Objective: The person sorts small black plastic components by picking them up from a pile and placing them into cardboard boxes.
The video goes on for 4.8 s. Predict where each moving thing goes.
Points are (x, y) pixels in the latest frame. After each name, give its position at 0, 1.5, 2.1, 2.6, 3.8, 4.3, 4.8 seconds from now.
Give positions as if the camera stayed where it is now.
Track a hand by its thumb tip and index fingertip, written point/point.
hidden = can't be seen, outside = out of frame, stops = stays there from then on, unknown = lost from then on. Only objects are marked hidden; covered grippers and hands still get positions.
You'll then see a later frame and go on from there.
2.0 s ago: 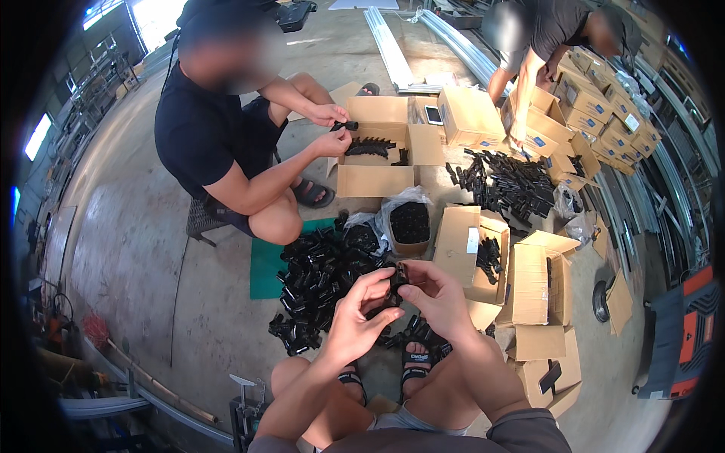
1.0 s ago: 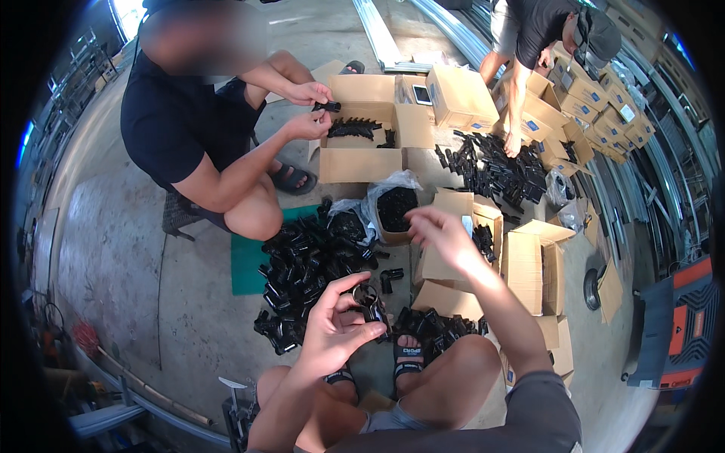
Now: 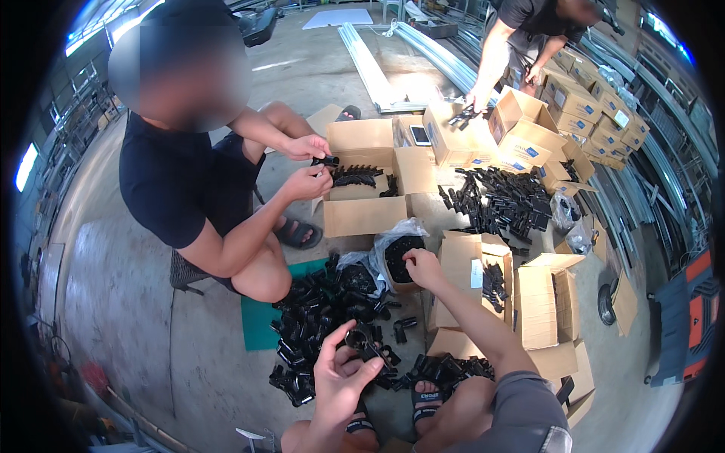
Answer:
black pipe joint clamp: (365, 347) (376, 350) (379, 345) (385, 347) (384, 356) (377, 356) (319, 329)
left hand: (381, 362)/(354, 323) (394, 374)/(366, 324) (384, 361)/(371, 322) (371, 350)/(387, 339) (370, 362)/(375, 341) (364, 365)/(365, 344) (312, 340)/(309, 324)
right hand: (409, 263)/(410, 260) (397, 356)/(395, 346) (382, 362)/(388, 346) (393, 347)/(388, 343) (395, 349)/(398, 331) (396, 344)/(392, 329) (398, 270)/(398, 268)

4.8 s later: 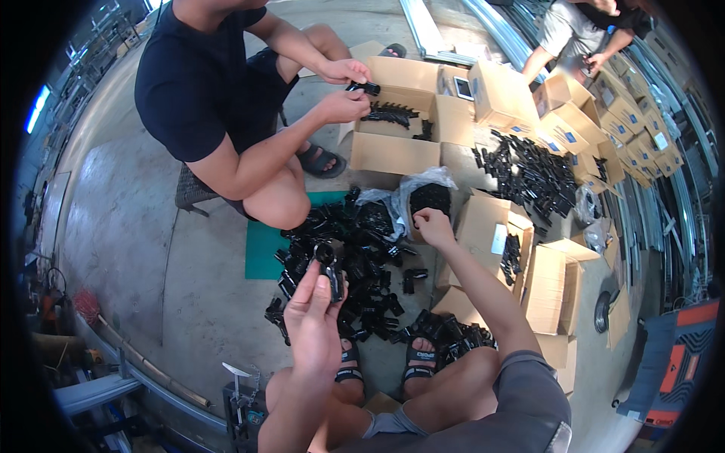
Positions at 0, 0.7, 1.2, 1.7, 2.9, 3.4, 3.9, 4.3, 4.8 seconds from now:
black pipe joint clamp: (330, 270) (311, 276) (314, 269) (361, 266) (393, 282) (391, 279) (393, 285) stops
left hand: (321, 282)/(318, 262) (297, 286)/(301, 270) (302, 283)/(304, 263) (351, 292)/(343, 260) (386, 302)/(378, 268) stops
right hand: (413, 217)/(412, 215) (384, 226)/(383, 223) (380, 219)/(379, 213) (381, 290)/(380, 273) (411, 296)/(415, 293) (412, 301)/(414, 289) (412, 303)/(412, 287) (407, 303)/(408, 287) (412, 302)/(415, 286)

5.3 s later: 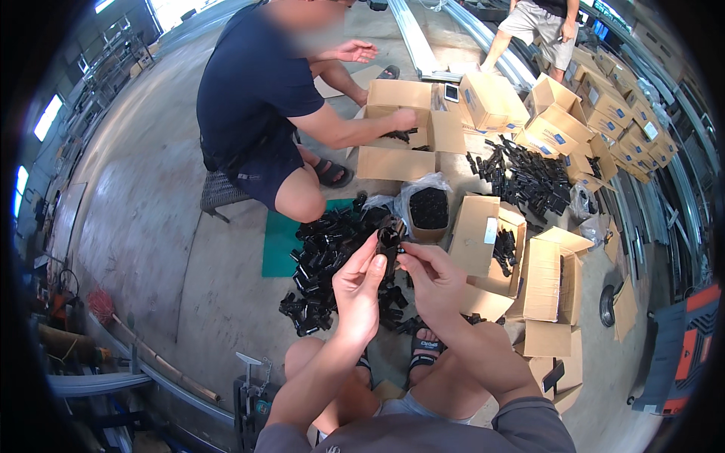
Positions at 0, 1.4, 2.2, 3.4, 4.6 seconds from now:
black pipe joint clamp: (389, 245) (396, 241) (437, 277) hidden hidden
left hand: (381, 258)/(377, 233) (390, 258)/(388, 237) (428, 277)/(432, 265) (413, 295)/(417, 276) (425, 304)/(426, 285)
right hand: (403, 258)/(406, 246) (421, 239)/(421, 237) (448, 290)/(454, 284) (497, 318)/(500, 320) (504, 280)/(506, 280)

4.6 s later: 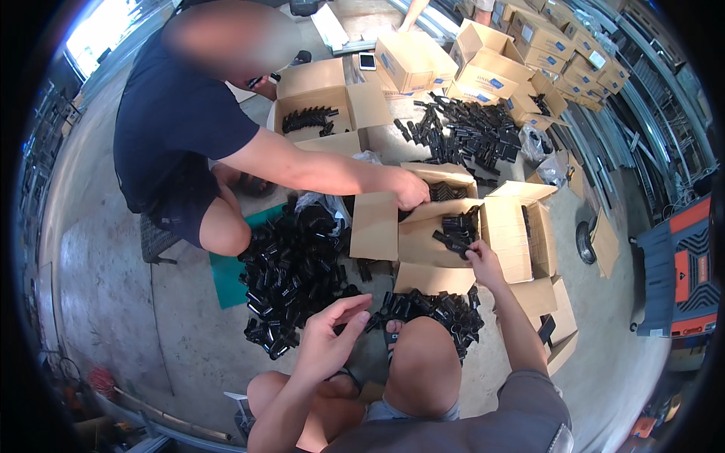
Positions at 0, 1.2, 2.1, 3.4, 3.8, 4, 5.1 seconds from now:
black pipe joint clamp half: (458, 245) (309, 289) (333, 286) (327, 310) (326, 310) (320, 311) (293, 278)
black pipe joint clamp half: (466, 250) (334, 293) (532, 341) (519, 338) (518, 338) (526, 332) (309, 281)
left hand: (367, 319)/(365, 297) (306, 295)/(311, 281) (334, 301)/(335, 278) (325, 303)/(305, 267) (321, 299)/(306, 269) (319, 302)/(301, 269) (317, 306)/(280, 264)
right hand: (465, 252)/(467, 250) (334, 302)/(332, 276) (526, 344)/(528, 341) (518, 345)/(518, 343) (517, 345)/(519, 343) (525, 338)/(528, 336) (322, 298)/(316, 267)

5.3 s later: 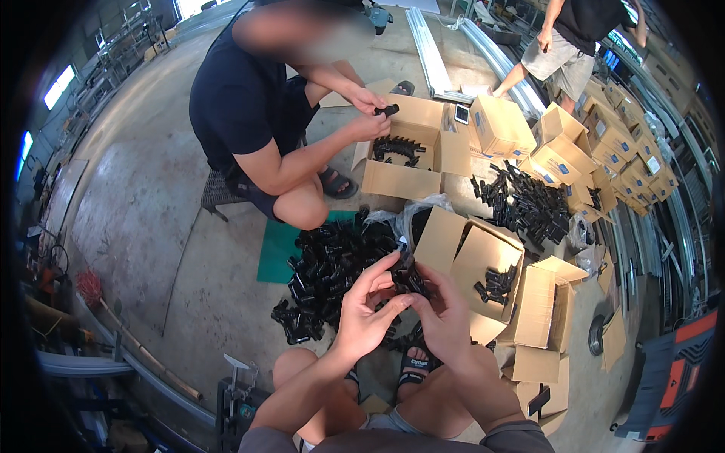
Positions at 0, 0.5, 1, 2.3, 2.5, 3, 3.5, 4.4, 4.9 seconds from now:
black pipe joint clamp half: (402, 274) (403, 283) (406, 294) (379, 280) (361, 271) (364, 275) (363, 275) (409, 283) (411, 289)
black pipe joint clamp half: (413, 280) (414, 283) (413, 295) (385, 285) (367, 275) (369, 278) (368, 277) (416, 282) (419, 287)
left hand: (410, 298)/(395, 252) (410, 305)/(399, 262) (409, 315)/(408, 280) (384, 280)/(372, 251) (366, 273)/(350, 249) (369, 279)/(352, 256) (369, 277)/(353, 257) (409, 300)/(407, 260) (415, 303)/(418, 264)
right hand: (414, 295)/(418, 266) (416, 301)/(419, 272) (412, 309)/(415, 283) (410, 302)/(407, 287) (412, 296)/(413, 274) (421, 226)/(419, 223) (415, 224)/(418, 220) (425, 289)/(425, 281) (433, 289)/(431, 284)

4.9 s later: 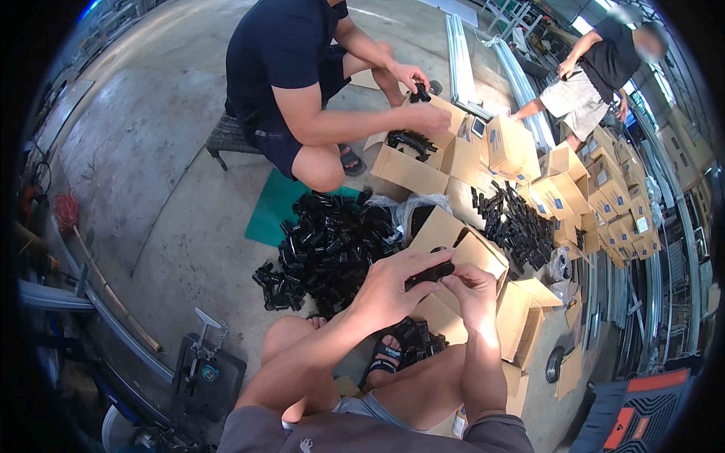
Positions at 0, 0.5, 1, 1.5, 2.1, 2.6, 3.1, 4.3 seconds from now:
black pipe joint clamp half: (428, 273) (432, 255) (420, 259) (415, 268) (403, 267) (375, 258) (365, 250) (423, 244)
black pipe joint clamp half: (436, 272) (438, 256) (428, 259) (421, 266) (410, 265) (382, 258) (370, 252) (429, 245)
left hand: (434, 286)/(446, 249) (425, 266)/(415, 234) (413, 264)/(418, 254) (413, 273)/(412, 260) (402, 269)/(400, 265) (366, 257)/(366, 256) (356, 250)/(359, 248) (413, 254)/(412, 236)
right hand: (445, 278)/(443, 272) (435, 262)/(424, 263) (431, 262)/(431, 243) (430, 260)/(424, 252) (425, 219)/(416, 226) (376, 219)/(378, 217) (381, 208)/(387, 208) (438, 260)/(442, 249)

